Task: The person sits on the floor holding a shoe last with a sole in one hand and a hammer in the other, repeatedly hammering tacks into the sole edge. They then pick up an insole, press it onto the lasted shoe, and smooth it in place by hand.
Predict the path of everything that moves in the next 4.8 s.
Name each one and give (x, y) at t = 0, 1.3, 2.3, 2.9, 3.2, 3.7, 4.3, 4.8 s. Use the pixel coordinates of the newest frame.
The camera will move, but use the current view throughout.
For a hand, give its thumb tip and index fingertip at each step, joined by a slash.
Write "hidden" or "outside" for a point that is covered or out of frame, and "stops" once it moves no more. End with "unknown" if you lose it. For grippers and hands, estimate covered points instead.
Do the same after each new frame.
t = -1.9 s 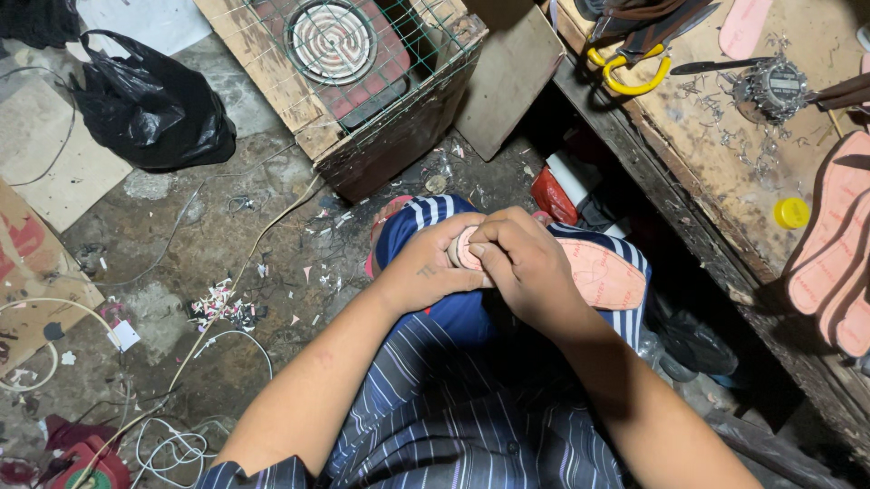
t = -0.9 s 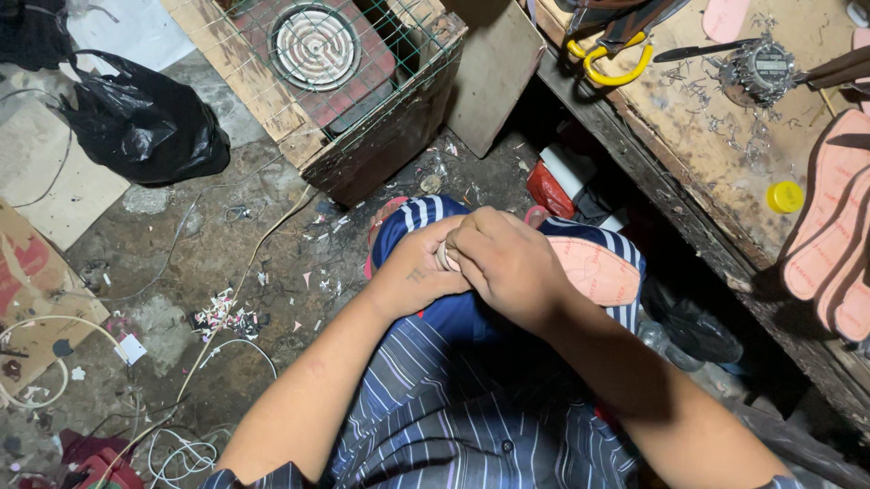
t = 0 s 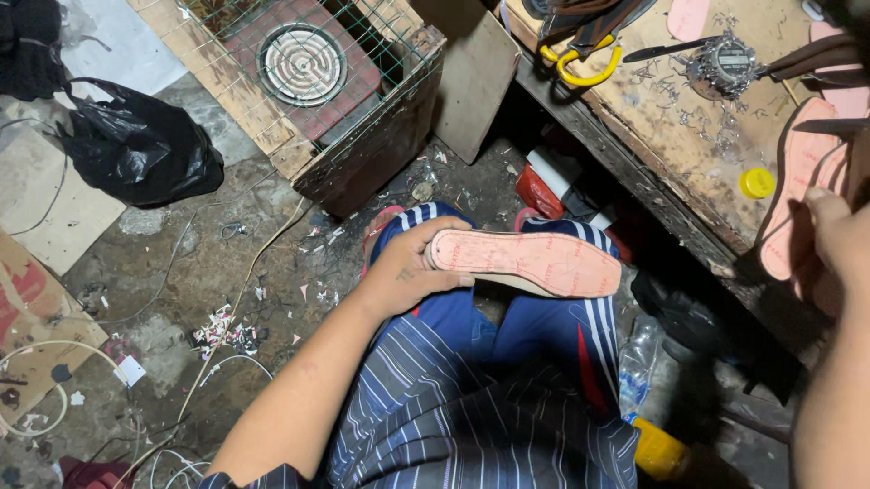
wooden shoe last with pink insole: (523, 262) (507, 254) (514, 253) (536, 224) (507, 279) (491, 278) (430, 240) (397, 259)
cobbler's hammer with wooden handle: (855, 156) (568, 272) (819, 219) outside stops
left hand: (463, 284)/(470, 230) (474, 271)/(476, 223) (467, 282)/(466, 227) (568, 261)/(575, 216) (516, 274)/(517, 184) (471, 243)/(477, 185) (349, 186)/(365, 181) (339, 182)/(369, 172)
right hand: (802, 179)/(818, 191) (530, 327)/(530, 313) (779, 283)/(827, 265) (533, 365)/(558, 282) (520, 356)/(557, 285) (516, 361)/(541, 287) (497, 337)/(520, 255) (752, 235)/(793, 195)

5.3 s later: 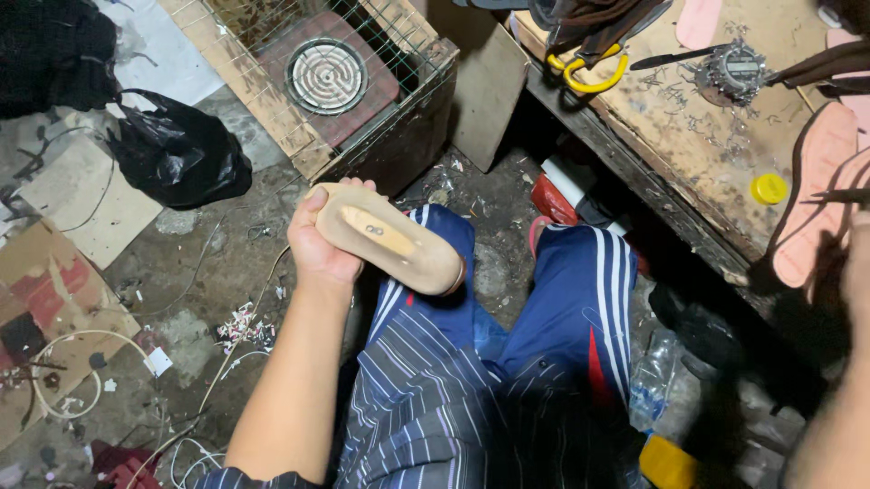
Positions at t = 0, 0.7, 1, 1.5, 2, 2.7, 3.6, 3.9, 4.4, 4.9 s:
wooden shoe last with pink insole: (387, 240) (445, 258) (425, 254) (402, 250) (384, 261) (389, 263) (363, 286) (384, 278) (477, 266) (466, 258)
cobbler's hammer with wooden handle: (856, 211) (856, 211) (856, 211) outside (685, 258) (509, 295) (629, 354) (613, 368) (617, 340) (617, 340)
left hand: (319, 187)/(342, 175) (339, 173)/(381, 176) (369, 193)/(362, 187) (337, 202)/(328, 204) (317, 200)/(319, 198) (320, 207)/(322, 203) (327, 226)/(355, 220) (345, 211)/(375, 205) (426, 171)/(437, 131) (471, 219)/(470, 162)
right hand: (835, 210)/(852, 191) (504, 319)/(504, 264) (493, 328)/(501, 260) (825, 263)/outside (646, 298)/(648, 270) (513, 331)/(515, 297) (633, 404)/(658, 372) (634, 410)/(642, 389) (508, 340)/(485, 308) (482, 352)/(514, 273)

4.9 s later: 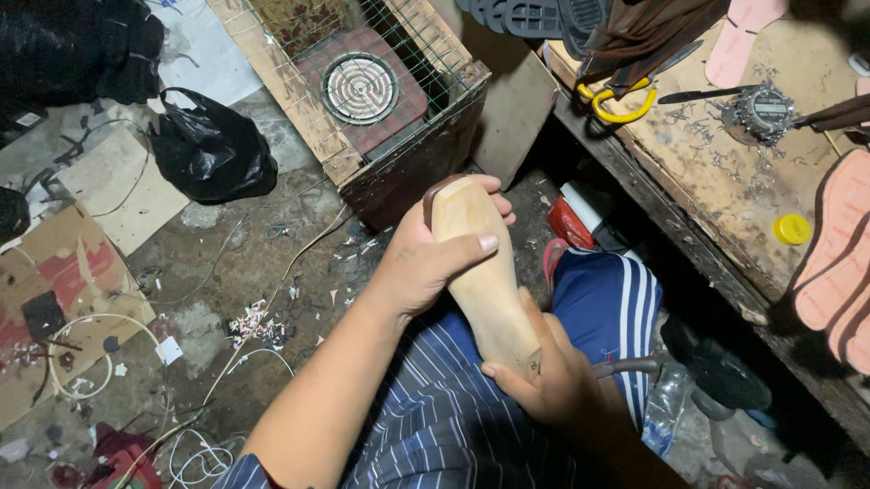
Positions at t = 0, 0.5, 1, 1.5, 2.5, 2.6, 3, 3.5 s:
wooden shoe last with pink insole: (483, 274) (461, 256) (436, 266) (455, 293) (469, 321) (474, 329) (509, 340) (516, 273)
left hand: (492, 237)/(495, 181) (422, 172)/(446, 172) (418, 203)/(450, 207) (462, 246)/(473, 211) (460, 260)/(499, 270) (468, 267)/(499, 260) (520, 367)/(544, 302) (539, 320)/(572, 257)
right hand: (490, 370)/(528, 294) (498, 377)/(503, 286) (486, 356)/(476, 309) (518, 293)/(518, 266) (505, 300)/(517, 258) (508, 311)/(511, 259) (578, 338)/(571, 296) (592, 329)/(594, 308)

